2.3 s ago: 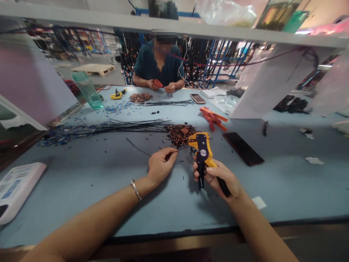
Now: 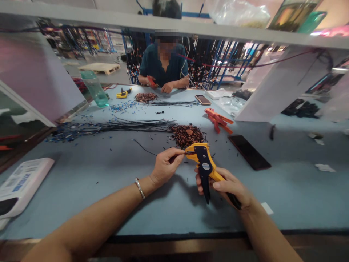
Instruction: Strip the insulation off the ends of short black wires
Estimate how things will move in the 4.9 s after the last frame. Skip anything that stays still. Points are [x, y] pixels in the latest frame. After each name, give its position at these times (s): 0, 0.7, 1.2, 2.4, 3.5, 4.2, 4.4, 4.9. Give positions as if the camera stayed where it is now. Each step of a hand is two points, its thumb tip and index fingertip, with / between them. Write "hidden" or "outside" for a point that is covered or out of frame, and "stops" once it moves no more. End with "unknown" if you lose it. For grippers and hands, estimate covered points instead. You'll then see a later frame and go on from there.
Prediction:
yellow and black wire stripper: [206, 167] [206, 167] [205, 166] [216, 157] [196, 172] stops
short black wire: [147, 151] [148, 152] [148, 151] [150, 150] [161, 151] [165, 154] [161, 152] [157, 151]
left hand: [183, 154]/[187, 155] [183, 155]/[186, 156] [183, 155]/[185, 157] [183, 157]/[185, 159] [191, 169]/[192, 171] [190, 172]/[193, 174] [187, 165]/[188, 166] [183, 159]/[185, 162]
right hand: [214, 186]/[199, 172] [207, 183]/[199, 175] [200, 180]/[199, 176] [210, 171]/[207, 162] [203, 169]/[198, 168] [208, 167]/[203, 171] [232, 156]/[227, 156] [215, 157]/[212, 144]

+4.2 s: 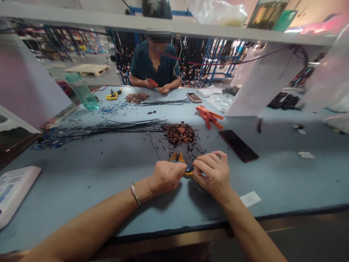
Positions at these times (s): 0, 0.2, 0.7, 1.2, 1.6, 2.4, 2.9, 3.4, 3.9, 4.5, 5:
yellow and black wire stripper: [188, 168] [188, 168] [188, 168] [187, 169] [194, 162] [198, 162] [199, 162] [191, 163] [185, 165] [184, 162] [191, 148]
short black wire: [156, 154] [152, 152] [149, 152] [145, 150] [145, 148] [149, 150] [150, 151] [152, 151] [155, 151] [153, 150] [149, 148]
left hand: [182, 170]/[185, 172] [179, 163]/[180, 164] [175, 157]/[177, 160] [170, 151]/[172, 154] [168, 148]/[170, 151] [175, 155]/[176, 158] [177, 158]/[179, 161] [180, 157]/[178, 162] [183, 165]/[182, 166] [182, 158]/[182, 161] [174, 153]/[176, 157]
right hand: [199, 163]/[195, 168] [221, 151]/[217, 152] [206, 153]/[203, 141] [192, 182]/[190, 162] [200, 176]/[196, 164] [201, 174]/[188, 163] [197, 175]/[194, 168] [192, 181]/[187, 173] [190, 179]/[185, 164] [189, 171]/[189, 172] [187, 162]/[185, 157]

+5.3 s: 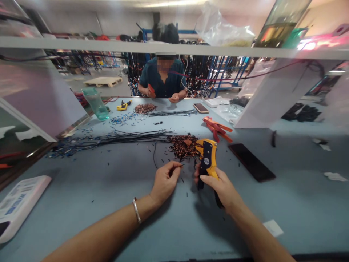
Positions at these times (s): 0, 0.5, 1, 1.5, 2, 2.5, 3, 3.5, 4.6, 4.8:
yellow and black wire stripper: [207, 162] [205, 164] [206, 164] [203, 166] [205, 166] [203, 168] [201, 169] [202, 168] [232, 158] [222, 160]
short black wire: [154, 161] [156, 161] [156, 161] [157, 162] [163, 171] [159, 165] [159, 164] [158, 165] [186, 167] [166, 160]
left hand: [179, 168]/[182, 169] [182, 168]/[184, 168] [179, 166]/[182, 166] [182, 170]/[187, 171] [192, 190]/[196, 188] [187, 178]/[190, 181] [185, 176]/[187, 178] [185, 176]/[189, 178] [182, 168]/[183, 170] [176, 162]/[179, 162]
right hand: [200, 174]/[198, 168] [199, 178]/[196, 171] [199, 178]/[197, 170] [198, 183]/[194, 174] [200, 180]/[196, 172] [199, 185]/[194, 177] [198, 187]/[195, 182] [199, 187]/[194, 177] [223, 172]/[219, 162] [215, 174]/[211, 165]

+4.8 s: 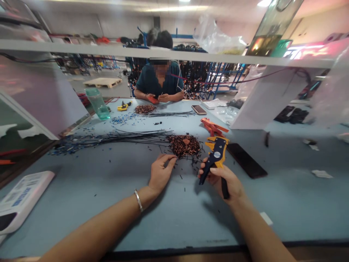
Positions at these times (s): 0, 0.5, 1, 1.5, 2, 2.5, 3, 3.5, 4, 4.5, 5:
yellow and black wire stripper: [217, 156] [214, 157] [216, 158] [216, 158] [212, 159] [213, 158] [212, 160] [209, 159] [203, 163] [201, 166] [200, 168]
short black wire: [165, 156] [146, 153] [136, 139] hidden hidden hidden hidden hidden hidden hidden hidden
short black wire: hidden hidden hidden [166, 145] [162, 168] [165, 165] [166, 183] [151, 178] [140, 175] [141, 173] [141, 171]
left hand: [175, 158]/[178, 159] [173, 161]/[175, 163] [159, 142]/[160, 145] [164, 145]/[167, 145] [147, 166]/[149, 166] [141, 151]/[147, 149] [151, 140]/[154, 140] [187, 168]/[188, 173] [175, 158]/[178, 159] [176, 161]/[180, 161] [178, 162]/[181, 163]
right hand: [210, 169]/[207, 161] [207, 171]/[203, 163] [208, 171]/[205, 163] [208, 171]/[205, 163] [204, 172]/[203, 164] [206, 171]/[203, 164] [208, 179]/[202, 167] [201, 172]/[200, 163] [202, 179]/[196, 170] [202, 182]/[195, 174] [202, 184]/[194, 175]

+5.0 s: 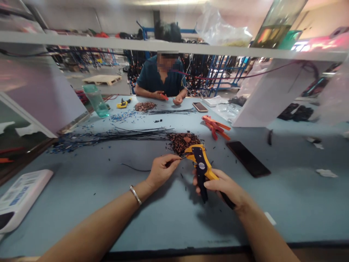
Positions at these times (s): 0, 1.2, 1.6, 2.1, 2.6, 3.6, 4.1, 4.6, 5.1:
yellow and black wire stripper: [202, 167] [200, 169] [199, 171] [201, 173] [204, 172] [201, 173] [200, 171] [213, 159] [204, 166]
left hand: [178, 161]/[182, 162] [176, 160]/[175, 166] [175, 162]/[174, 167] [177, 160]/[180, 163] [178, 161]/[181, 162] [180, 162]/[181, 165] [178, 161]/[182, 163] [176, 161]/[178, 164] [176, 160]/[178, 164]
right hand: [204, 183]/[195, 174] [202, 186]/[194, 177] [202, 187]/[194, 178] [208, 191]/[197, 181] [210, 191]/[197, 180] [199, 187]/[199, 187] [194, 180]/[204, 188] [209, 169]/[207, 171] [204, 180]/[197, 175]

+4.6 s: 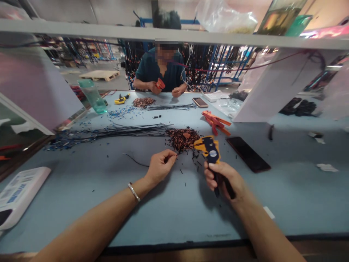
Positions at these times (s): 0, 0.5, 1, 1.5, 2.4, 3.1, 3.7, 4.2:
yellow and black wire stripper: [213, 155] [204, 162] [205, 163] [189, 179] stops
short black wire: [141, 164] [140, 165] [138, 164] [143, 162] [143, 166] [144, 166] [139, 169] [136, 170]
left hand: [176, 157]/[177, 160] [176, 157]/[178, 160] [173, 154]/[175, 156] [184, 168]/[186, 169] [185, 172]/[187, 173] [189, 177]/[188, 178] [181, 165]/[182, 166] [176, 159]/[177, 160]
right hand: [209, 165]/[207, 168] [203, 176]/[196, 171] [203, 173]/[204, 167] [192, 189]/[189, 175] [209, 170]/[204, 172] [203, 172]/[198, 176] [219, 160]/[214, 162] [213, 161]/[208, 150]

